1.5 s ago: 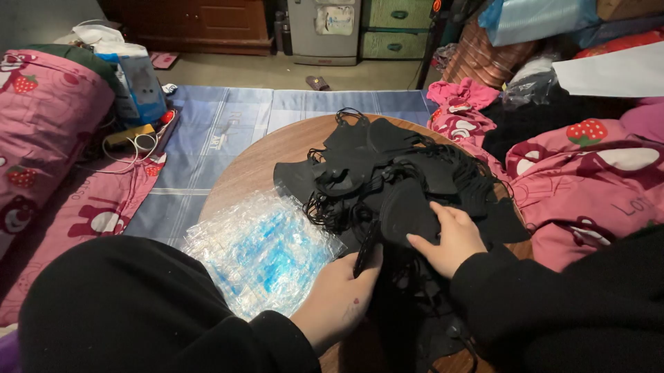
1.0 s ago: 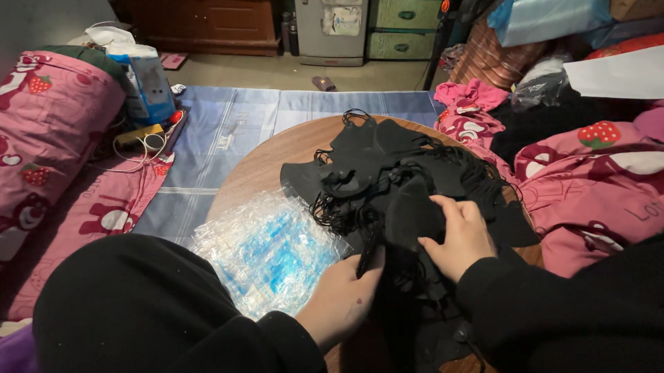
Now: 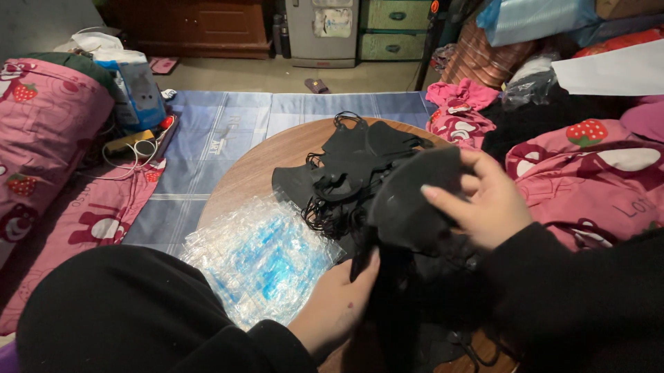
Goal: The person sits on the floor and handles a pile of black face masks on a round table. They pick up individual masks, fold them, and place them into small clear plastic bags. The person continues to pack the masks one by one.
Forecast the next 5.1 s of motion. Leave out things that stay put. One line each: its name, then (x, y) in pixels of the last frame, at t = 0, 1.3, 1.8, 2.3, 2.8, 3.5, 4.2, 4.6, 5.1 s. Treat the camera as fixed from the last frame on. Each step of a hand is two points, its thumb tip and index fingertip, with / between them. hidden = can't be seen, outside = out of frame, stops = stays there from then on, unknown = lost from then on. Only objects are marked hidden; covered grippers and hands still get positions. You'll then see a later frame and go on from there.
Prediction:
stack of black face masks: (369, 263) (351, 254) (353, 257) (371, 262) (379, 266) (375, 272) (373, 268) stops
black face mask: (415, 202) (394, 244) (394, 246) (388, 255) hidden hidden hidden hidden hidden
left hand: (377, 254)/(380, 290) (347, 226)/(399, 252) (353, 225)/(399, 257) (381, 243)/(400, 268) (382, 259)/(394, 277) (376, 279)/(377, 294) (372, 271)/(377, 299) (372, 271)/(377, 301) (372, 277)/(376, 304)
right hand: (436, 197)/(446, 156) (410, 217)/(401, 176) (408, 219)/(414, 186) (397, 229)/(390, 207) (388, 238)/(379, 222) (370, 268)/(354, 226) (370, 265)/(360, 223) (369, 265)/(366, 210) (370, 269)/(365, 220)

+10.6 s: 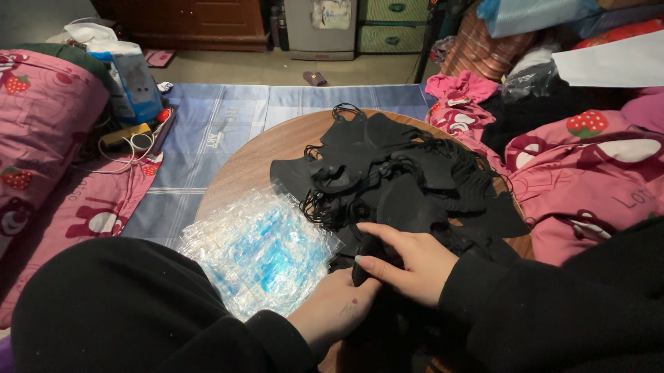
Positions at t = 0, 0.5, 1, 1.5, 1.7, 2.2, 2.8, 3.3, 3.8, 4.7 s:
left hand: (376, 277)/(372, 302) (372, 282)/(372, 305) (375, 279)/(372, 303) (376, 274)/(373, 304) (375, 275)/(372, 305) (375, 268)/(372, 302) (373, 231)/(389, 260) (376, 239)/(389, 269) (382, 250)/(389, 276) (394, 260)/(405, 280)
right hand: (368, 265)/(363, 228) (368, 267)/(363, 230) (367, 266)/(362, 229) (367, 265)/(363, 227) (367, 265)/(363, 226) (369, 257)/(367, 214) (391, 225)/(381, 215) (382, 237)/(373, 200) (379, 234)/(371, 202) (383, 229)/(370, 210)

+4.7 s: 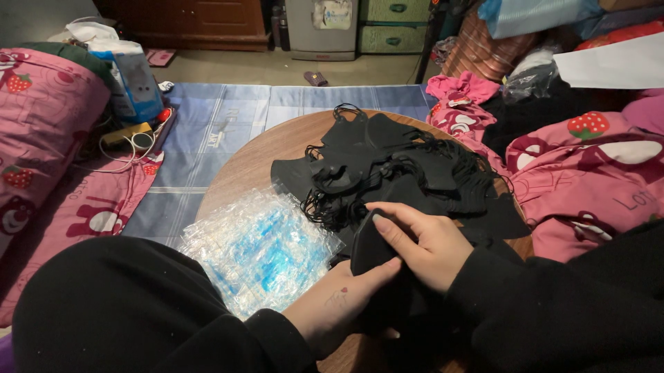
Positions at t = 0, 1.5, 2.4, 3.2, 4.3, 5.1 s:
stack of black face masks: (382, 264) (376, 265) (378, 254) (379, 254) (368, 243) (350, 244)
black face mask: (411, 197) (411, 197) (411, 197) (411, 197) (408, 205) (396, 209)
left hand: (395, 260)/(406, 279) (386, 254)/(388, 288) (374, 267)/(370, 261) (373, 268)/(368, 264) (378, 246)/(385, 268) (341, 214)/(392, 234)
right hand: (383, 228)/(371, 210) (371, 249)/(354, 221) (363, 250)/(364, 197) (363, 250)/(363, 199) (420, 232)/(425, 189) (429, 182)/(429, 171)

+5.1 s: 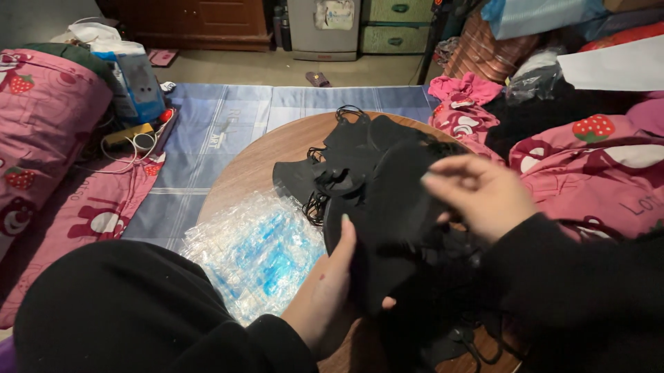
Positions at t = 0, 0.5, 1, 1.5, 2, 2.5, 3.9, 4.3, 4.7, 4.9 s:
stack of black face masks: (353, 247) (371, 251) (368, 258) (339, 234) (331, 230) (317, 234) (347, 238) (365, 253) (381, 260) (381, 258)
black face mask: (399, 212) (384, 246) hidden hidden hidden hidden hidden hidden hidden hidden
black face mask: hidden hidden hidden (354, 180) (346, 188) (379, 203) (446, 178) (396, 249) (390, 258) (389, 257)
left hand: (344, 216)/(396, 237) (378, 234)/(401, 243) (374, 264)/(390, 265) (338, 226)/(354, 257) (327, 224)/(347, 242) (304, 214)/(330, 226) (341, 219)/(374, 249) (374, 228)/(409, 253) (384, 239)/(407, 267) (385, 240)/(405, 264)
right hand: (432, 185)/(433, 173) (393, 229)/(384, 215) (363, 264)/(344, 224) (366, 211)/(360, 203) (349, 217)/(347, 199) (399, 188)/(408, 196) (488, 161)/(501, 153) (412, 218)/(406, 200) (398, 226)/(391, 212) (396, 227)/(390, 213)

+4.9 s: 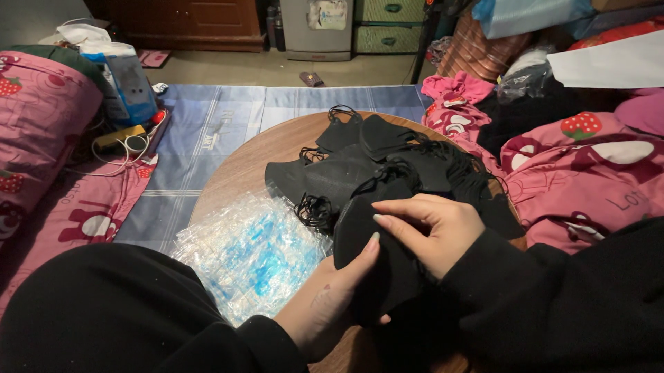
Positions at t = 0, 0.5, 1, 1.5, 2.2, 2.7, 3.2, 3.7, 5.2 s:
stack of black face masks: (371, 257) (366, 255) (369, 243) (334, 223) (348, 230) stops
left hand: (375, 238)/(396, 262) (375, 254)/(383, 271) (373, 237)/(383, 270) (326, 206)/(355, 226) (339, 214)/(357, 236) (341, 215)/(360, 241) (340, 217)/(362, 246) (342, 218)/(361, 244) (344, 219)/(362, 240)
right hand: (386, 225)/(380, 211) (360, 261)/(345, 220) (375, 261)/(375, 189) (416, 227)/(420, 184) (429, 264)/(433, 219) (430, 257)/(428, 213) (427, 231)/(440, 223) (440, 224)/(445, 189) (435, 231)/(443, 226)

